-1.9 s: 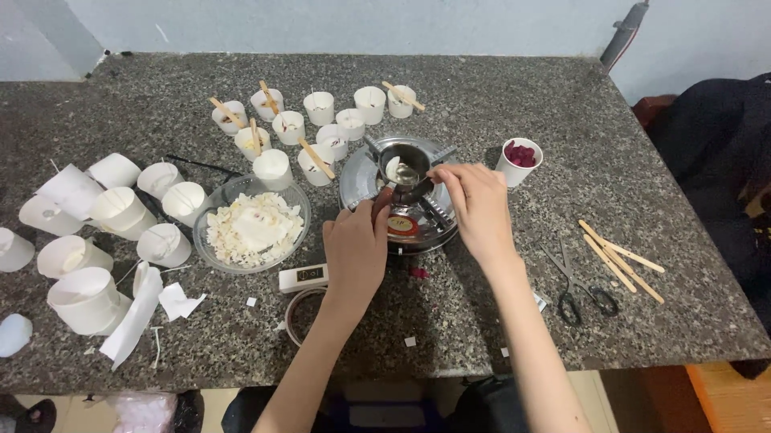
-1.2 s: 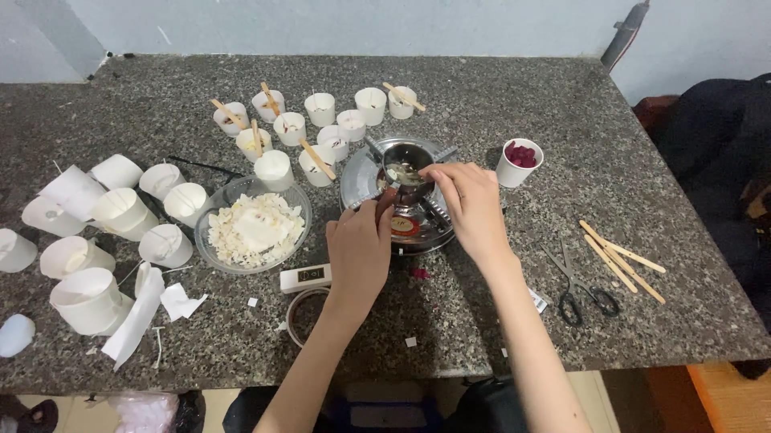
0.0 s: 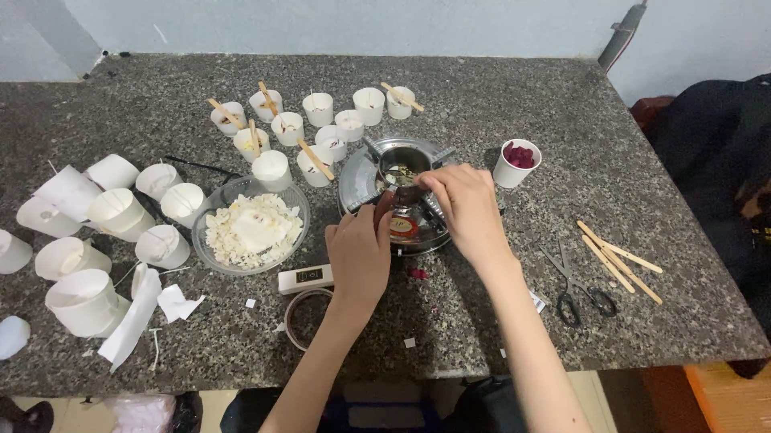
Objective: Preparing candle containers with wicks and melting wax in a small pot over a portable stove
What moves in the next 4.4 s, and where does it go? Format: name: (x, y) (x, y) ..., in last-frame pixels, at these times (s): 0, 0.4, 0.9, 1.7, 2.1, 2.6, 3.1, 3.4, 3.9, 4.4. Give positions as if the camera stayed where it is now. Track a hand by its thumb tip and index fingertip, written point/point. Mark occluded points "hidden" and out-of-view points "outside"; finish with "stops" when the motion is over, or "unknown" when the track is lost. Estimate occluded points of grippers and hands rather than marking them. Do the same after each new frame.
metal spoon: (412, 179) (421, 180) (426, 174) (425, 170) (418, 174) (420, 176) (431, 169) (432, 173) (429, 165) (424, 168)
right hand: (425, 178)/(417, 184) (435, 178)/(427, 184) (453, 158)/(439, 171) (455, 157)/(438, 167) (439, 168)/(423, 175) (438, 172)/(425, 175) (458, 140)/(442, 162) (456, 152)/(436, 166) (458, 151)/(438, 160) (448, 159)/(431, 170)

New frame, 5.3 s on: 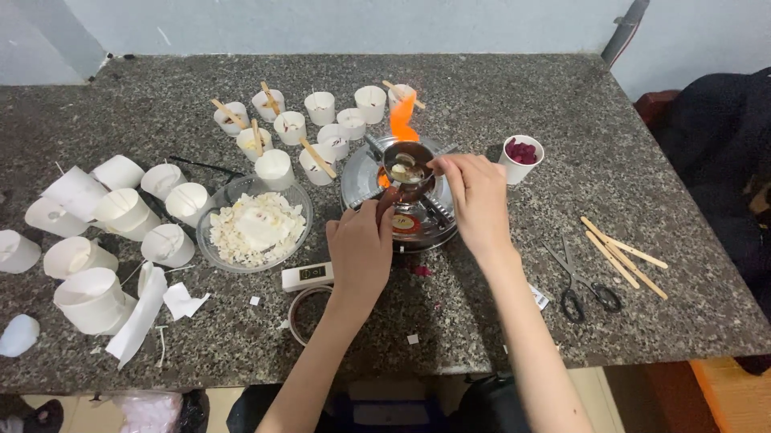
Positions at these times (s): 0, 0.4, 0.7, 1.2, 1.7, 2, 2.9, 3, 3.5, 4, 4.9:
metal spoon: (423, 166) (424, 171) (431, 165) (429, 170) (437, 173) (434, 173) (429, 165) (428, 167) (425, 172) (422, 178) (431, 157)
right hand: (443, 158)/(431, 170) (445, 163)/(433, 177) (454, 154)/(439, 166) (457, 154)/(440, 169) (467, 142)/(448, 164) (457, 153)/(438, 166) (453, 155)/(438, 169) (449, 158)/(438, 174) (441, 168)/(433, 180) (432, 180)/(428, 187) (447, 146)/(444, 161)

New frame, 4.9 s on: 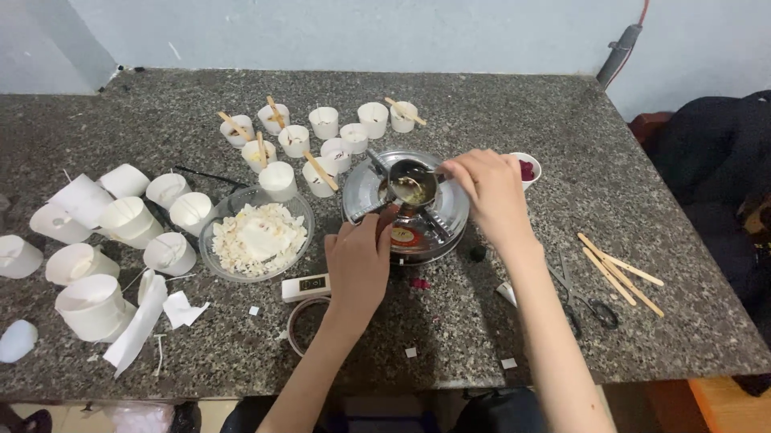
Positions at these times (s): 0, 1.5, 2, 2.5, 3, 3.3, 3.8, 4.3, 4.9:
metal spoon: (431, 173) (427, 187) (422, 193) (427, 194) (429, 194) (423, 187) (432, 186) (437, 193) (438, 180)
right hand: (447, 163)/(444, 177) (442, 183)/(435, 194) (436, 189)/(431, 196) (445, 189)/(438, 202) (449, 189)/(441, 203) (441, 184)/(432, 192) (467, 173)/(444, 185) (466, 172)/(444, 189) (472, 167)/(450, 178)

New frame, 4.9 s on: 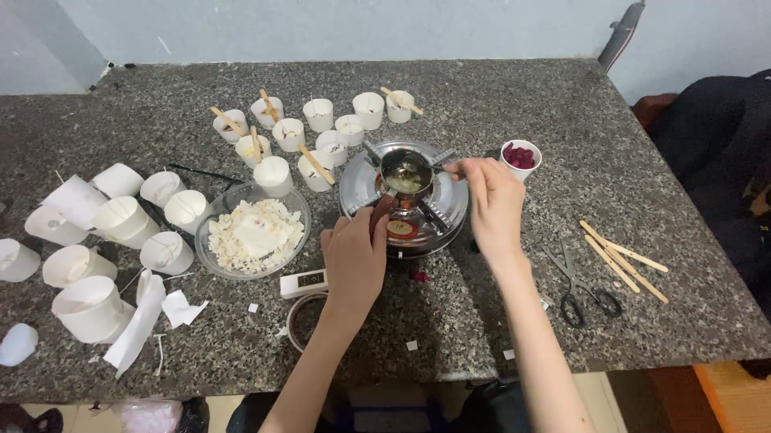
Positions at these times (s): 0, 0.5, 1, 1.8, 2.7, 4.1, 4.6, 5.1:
metal spoon: (434, 170) (429, 166) (430, 181) (416, 171) (414, 173) (430, 178) (430, 170) (428, 167)
right hand: (468, 156)/(446, 168) (456, 143)/(446, 167) (459, 156)/(439, 173) (435, 172)/(422, 171) (432, 172)/(421, 174) (462, 169)/(445, 175) (465, 166)/(445, 169) (455, 155)/(444, 164)

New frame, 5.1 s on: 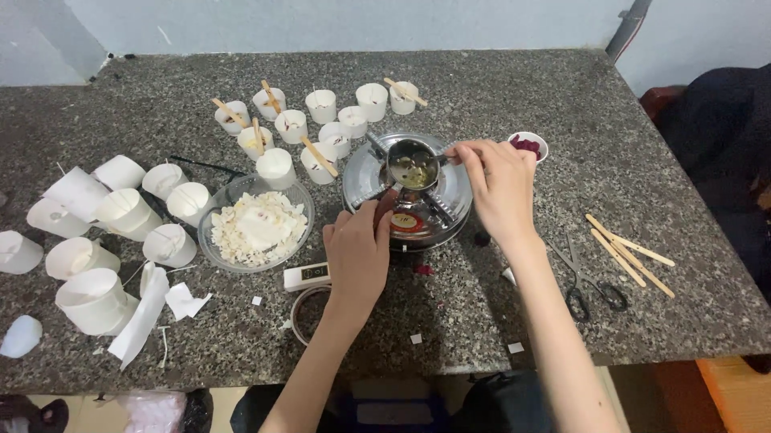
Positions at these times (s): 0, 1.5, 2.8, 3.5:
metal spoon: (434, 159) (443, 175) hidden hidden
small dark glass bottle: hidden (502, 211) (426, 148) (427, 142)
right hand: (462, 146)/(450, 156) (496, 217)/(523, 200) (411, 149)/(424, 135) (406, 146)/(421, 136)

